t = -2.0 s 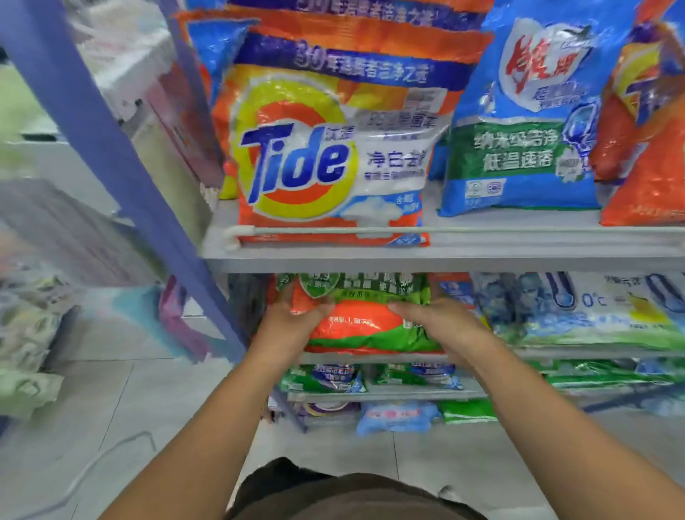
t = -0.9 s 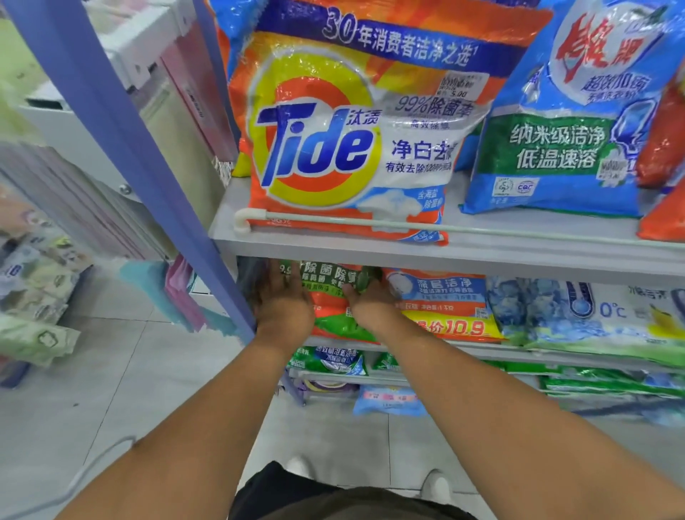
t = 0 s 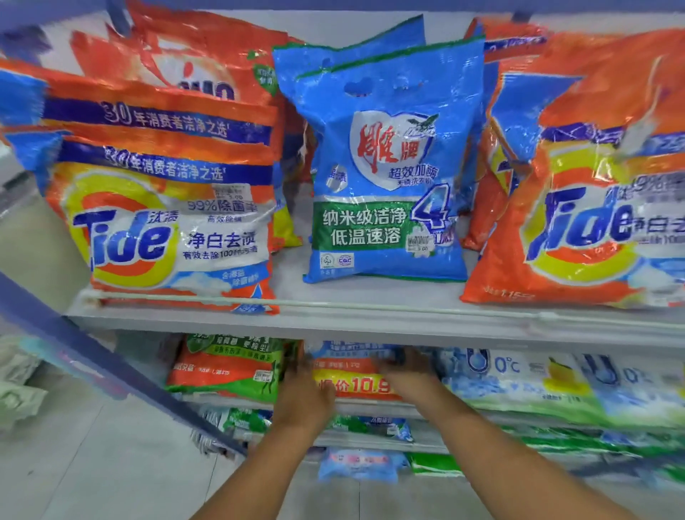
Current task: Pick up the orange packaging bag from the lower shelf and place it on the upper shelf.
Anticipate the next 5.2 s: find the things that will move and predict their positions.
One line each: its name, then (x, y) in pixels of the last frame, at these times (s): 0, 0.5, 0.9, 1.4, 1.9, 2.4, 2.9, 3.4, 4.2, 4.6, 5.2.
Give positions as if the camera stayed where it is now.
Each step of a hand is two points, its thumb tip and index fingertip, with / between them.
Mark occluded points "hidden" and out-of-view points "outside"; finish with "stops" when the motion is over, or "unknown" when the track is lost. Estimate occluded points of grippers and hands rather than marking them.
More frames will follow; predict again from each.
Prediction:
blue detergent bag with price sticker: (387, 172) (387, 172) (388, 169) (390, 151) (264, 179) (259, 201) (271, 213) outside outside outside outside
blue detergent bag: (342, 51) (342, 51) (342, 51) (370, 89) (396, 125) (401, 144) (527, 184) hidden hidden hidden outside
left hand: (330, 380)/(304, 348) (386, 384)/(393, 370) (379, 207)/(342, 175) (411, 222)/(376, 170) (251, 222)/(202, 181) (212, 234)/(197, 209) (158, 289)/(225, 219) outside/(675, 384) outside outside outside
right hand: (371, 352)/(384, 366) (367, 388)/(360, 382) (426, 187)/(446, 161) (415, 192)/(441, 149) (368, 173)/(410, 162) (372, 182)/(398, 144) (537, 225)/(596, 183) outside unknown

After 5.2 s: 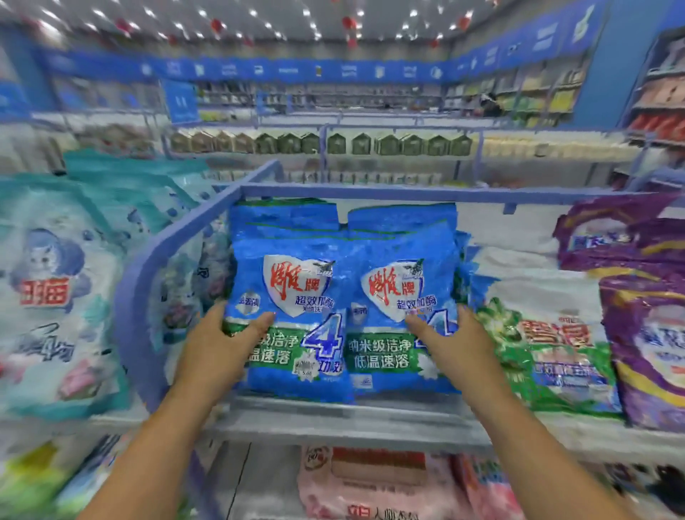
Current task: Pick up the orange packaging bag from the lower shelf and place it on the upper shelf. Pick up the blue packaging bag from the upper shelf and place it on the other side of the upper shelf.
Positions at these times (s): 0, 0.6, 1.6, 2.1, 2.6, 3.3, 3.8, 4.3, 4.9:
blue detergent bag: (401, 309) (407, 323) (411, 338) hidden hidden hidden hidden hidden hidden
left hand: (269, 314)/(253, 314) (335, 345)/(323, 299) (233, 469)/(230, 413) outside outside outside outside outside outside
right hand: (406, 317)/(426, 313) (365, 336)/(380, 289) (285, 453)/(310, 386) outside outside outside outside outside outside

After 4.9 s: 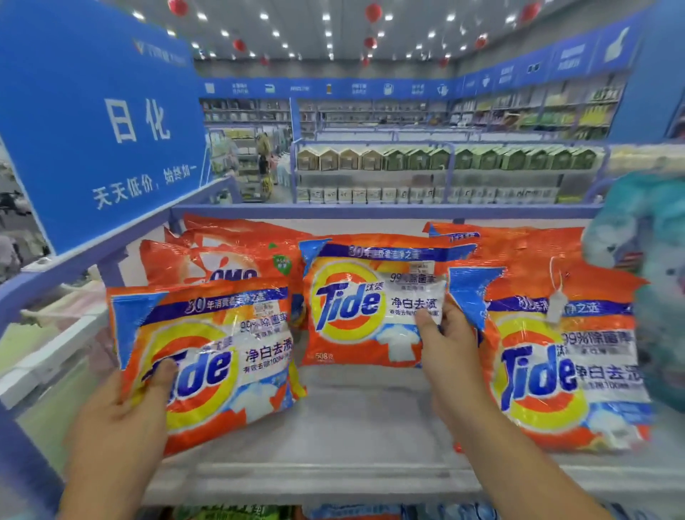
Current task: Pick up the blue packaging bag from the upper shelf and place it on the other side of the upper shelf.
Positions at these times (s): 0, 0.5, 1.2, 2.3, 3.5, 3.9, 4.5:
small orange Tide bag with price sticker: (375, 302) (369, 275) stops
small orange Tide bag: (209, 359) (290, 343) (374, 341) stops
large orange Tide bag: (562, 365) (562, 365) (562, 365) (562, 365) (540, 345) (544, 337) (544, 341)
left hand: (175, 343)/(178, 349) (247, 332)/(252, 328) (324, 345)/(299, 287) (528, 414)/(478, 345) (516, 368)/(489, 353) (515, 337)/(496, 328) (560, 409)/(490, 332)
right hand: (421, 311)/(416, 299) (385, 314)/(394, 294) (387, 339)/(412, 321) (583, 405)/(595, 352) (606, 341)/(590, 342) (612, 320)/(601, 342) (593, 363)/(601, 349)

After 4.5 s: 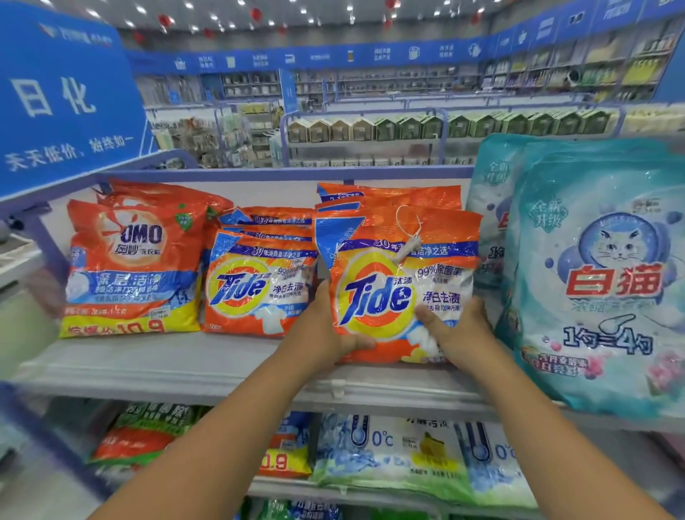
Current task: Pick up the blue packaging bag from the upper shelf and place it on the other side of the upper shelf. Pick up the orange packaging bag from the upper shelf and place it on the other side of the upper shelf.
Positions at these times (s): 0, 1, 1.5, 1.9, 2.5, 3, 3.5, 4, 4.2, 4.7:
orange OMO bag with yellow strip: (287, 445) (287, 445) (287, 445) (274, 442) (267, 460) outside outside (101, 272) (137, 287) (129, 290)
left hand: (379, 342)/(343, 279) (175, 510)/(186, 450) (231, 452)/(223, 424) (242, 431)/(228, 436) (220, 447)/(221, 420) outside/(172, 492) outside (20, 296)/outside (71, 277)/(41, 235) (59, 267)/(56, 248)
right hand: (414, 305)/(461, 300) (212, 513)/(260, 458) (254, 456)/(289, 425) (259, 427)/(294, 433) (234, 449)/(287, 445) outside/(218, 505) outside (86, 316)/(111, 292) (110, 294)/(130, 292) (109, 284)/(161, 288)

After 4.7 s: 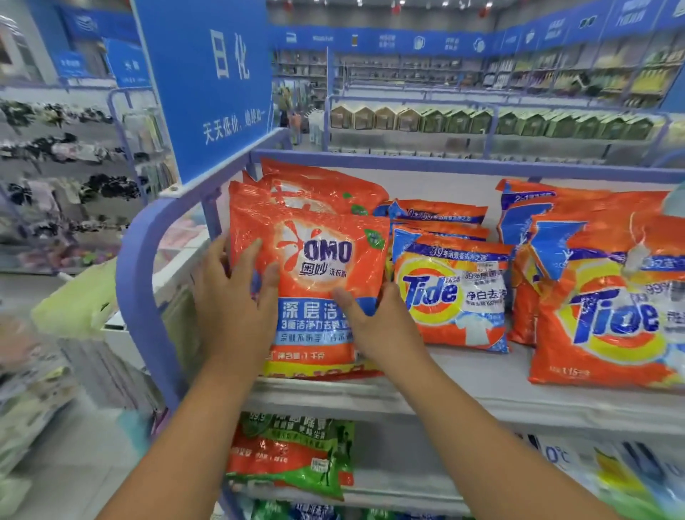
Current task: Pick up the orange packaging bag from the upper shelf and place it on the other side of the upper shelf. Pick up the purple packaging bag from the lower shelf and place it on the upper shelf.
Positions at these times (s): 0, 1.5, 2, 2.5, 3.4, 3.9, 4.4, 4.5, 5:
green and orange detergent bag: (291, 450) (303, 433) (303, 435) (302, 437) (299, 424) (299, 424) (299, 424) (299, 424) hidden
left hand: (274, 263)/(256, 240) (292, 433)/(284, 405) unknown
right hand: (333, 286)/(360, 290) (322, 408)/(327, 409) unknown

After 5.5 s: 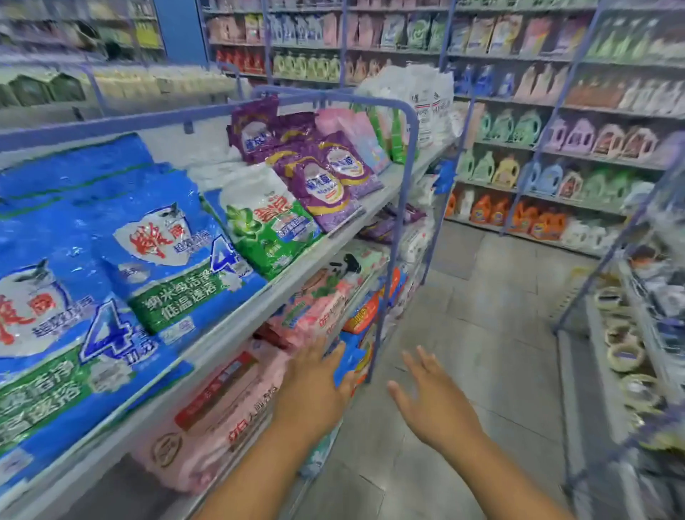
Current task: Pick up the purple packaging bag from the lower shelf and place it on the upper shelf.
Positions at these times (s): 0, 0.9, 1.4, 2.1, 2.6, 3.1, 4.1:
purple lavender detergent bag: hidden (409, 206) (409, 206) (413, 203) (417, 208) (432, 209) (453, 190)
purple lavender detergent bag: hidden hidden hidden (397, 208) (402, 208) (406, 209) (455, 196)
left hand: (352, 369)/(341, 337) (450, 234)/(437, 225) (424, 211)/(413, 205) (416, 213)/(407, 211) unknown
right hand: (391, 379)/(405, 346) (471, 237)/(474, 228) (439, 208)/(439, 201) (413, 210)/(415, 217) (424, 210)/(420, 216) (436, 207)/(433, 212) (460, 190)/(453, 186)

